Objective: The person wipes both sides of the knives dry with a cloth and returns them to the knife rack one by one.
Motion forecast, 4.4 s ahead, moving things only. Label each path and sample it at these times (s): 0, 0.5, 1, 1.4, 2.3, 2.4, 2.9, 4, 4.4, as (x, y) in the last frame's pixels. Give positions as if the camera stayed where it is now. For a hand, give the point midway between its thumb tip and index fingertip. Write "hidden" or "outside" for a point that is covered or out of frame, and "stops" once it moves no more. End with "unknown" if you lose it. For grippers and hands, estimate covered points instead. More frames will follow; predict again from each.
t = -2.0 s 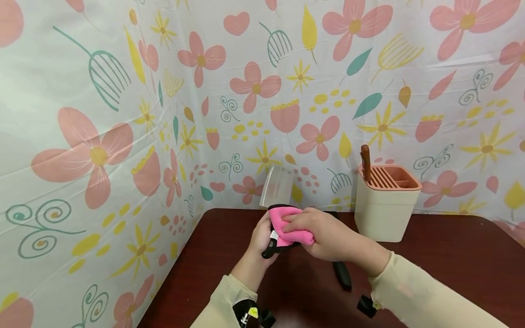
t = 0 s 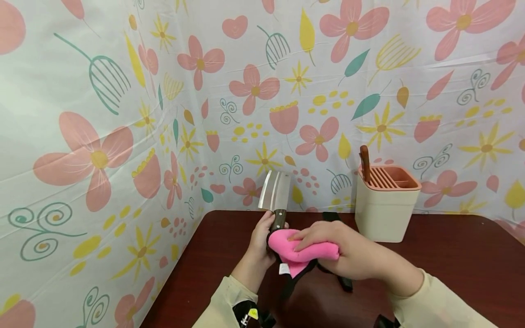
pink cloth with black trim: (297, 249) (299, 213) (288, 211) (289, 213) (286, 233) (286, 237) (283, 249) (393, 253) (419, 264)
right hand: (313, 253) (314, 214) (298, 218) (297, 220) (293, 241) (292, 246) (290, 259) (404, 256) (428, 270)

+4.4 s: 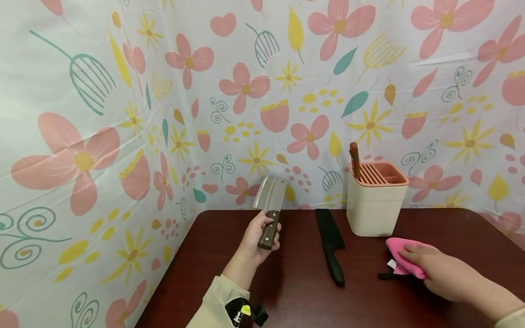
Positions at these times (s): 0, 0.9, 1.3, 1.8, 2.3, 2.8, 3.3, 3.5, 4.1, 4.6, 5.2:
steel cleaver with dark wooden handle: (272, 205) (279, 210) (273, 206) (268, 195) (281, 199) (304, 183) (338, 155) (350, 148) (358, 143) (359, 146) (363, 163)
pink cloth with black trim: (407, 258) (426, 265) (432, 272) stops
left hand: (281, 219) (291, 225) (278, 215) (267, 201) (272, 188) (301, 142) (344, 94) (353, 86) (370, 91) (372, 97) (379, 133)
right hand: (417, 263) (420, 274) (422, 243) (410, 187) (394, 188) (397, 188) stops

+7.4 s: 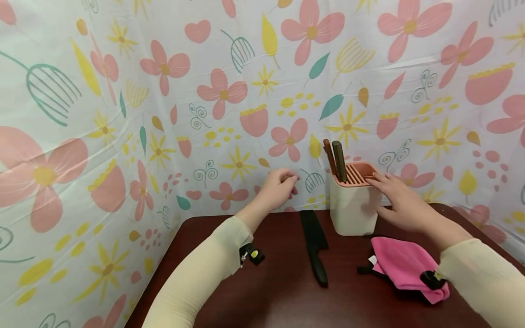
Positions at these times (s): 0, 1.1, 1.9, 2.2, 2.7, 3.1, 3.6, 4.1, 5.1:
pink cloth with black trim: (408, 266) (403, 260) (399, 257) (398, 255) (397, 251) (393, 234) (357, 204) (308, 171) (285, 193)
black kitchen knife: (315, 243) (315, 241) (312, 242) (311, 242) (308, 241) (305, 239) (296, 231) (296, 228) (293, 226)
left hand: (308, 179) (318, 254) (319, 255) (316, 253) (316, 248) (311, 242) (302, 239) (302, 234) (302, 231)
right hand: (379, 195) (408, 275) (409, 265) (407, 262) (413, 256) (405, 233) (373, 200) (330, 176) (301, 197)

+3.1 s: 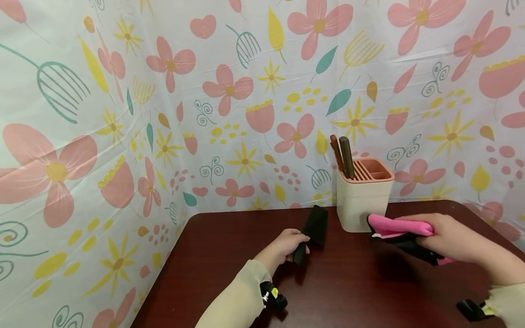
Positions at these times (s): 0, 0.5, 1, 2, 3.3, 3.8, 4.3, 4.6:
pink cloth with black trim: (402, 231) (366, 201) (315, 168) (292, 190) (288, 192) (288, 185) (287, 194) (291, 193)
black kitchen knife: (311, 236) (302, 228) (302, 225) (299, 222) (294, 222) (296, 220) (295, 223) (299, 225)
left hand: (318, 239) (308, 236) (308, 231) (309, 228) (305, 224) (308, 226) (308, 226) (312, 230)
right hand: (414, 231) (381, 197) (338, 172) (308, 194) (305, 199) (309, 191) (308, 201) (316, 198)

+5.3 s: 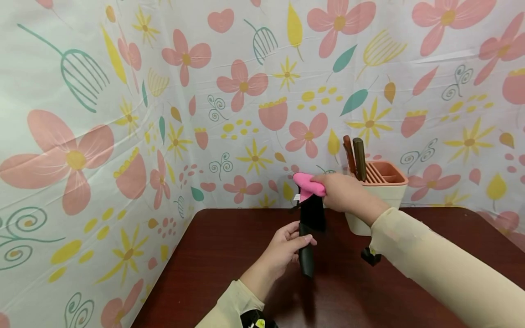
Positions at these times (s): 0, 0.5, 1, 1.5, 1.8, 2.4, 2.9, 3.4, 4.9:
pink cloth with black trim: (308, 186) (303, 204) (310, 214) (325, 194) (320, 166) (297, 181) (295, 187) (302, 189) (309, 216)
black kitchen knife: (309, 224) (301, 226) (299, 233) (298, 219) (304, 218) (303, 219) (302, 219) (304, 221) (293, 233)
left hand: (322, 230) (314, 228) (313, 224) (311, 221) (315, 224) (314, 223) (313, 222) (315, 224) (306, 221)
right hand: (327, 189) (320, 211) (326, 217) (340, 194) (342, 168) (313, 184) (310, 193) (326, 197) (329, 221)

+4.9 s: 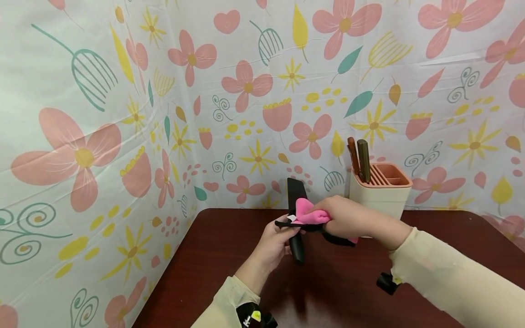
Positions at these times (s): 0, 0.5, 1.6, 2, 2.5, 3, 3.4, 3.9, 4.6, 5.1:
pink cloth with black trim: (313, 217) (326, 177) (293, 183) (296, 188) (302, 188) (299, 195) (300, 205) (310, 215) (327, 175) (305, 182)
black kitchen knife: (296, 233) (297, 215) (299, 216) (302, 218) (306, 221) (301, 221) (296, 226) (297, 234) (301, 218) (302, 218)
right hand: (333, 222) (351, 175) (305, 188) (309, 193) (323, 196) (315, 200) (315, 209) (326, 222) (352, 175) (324, 188)

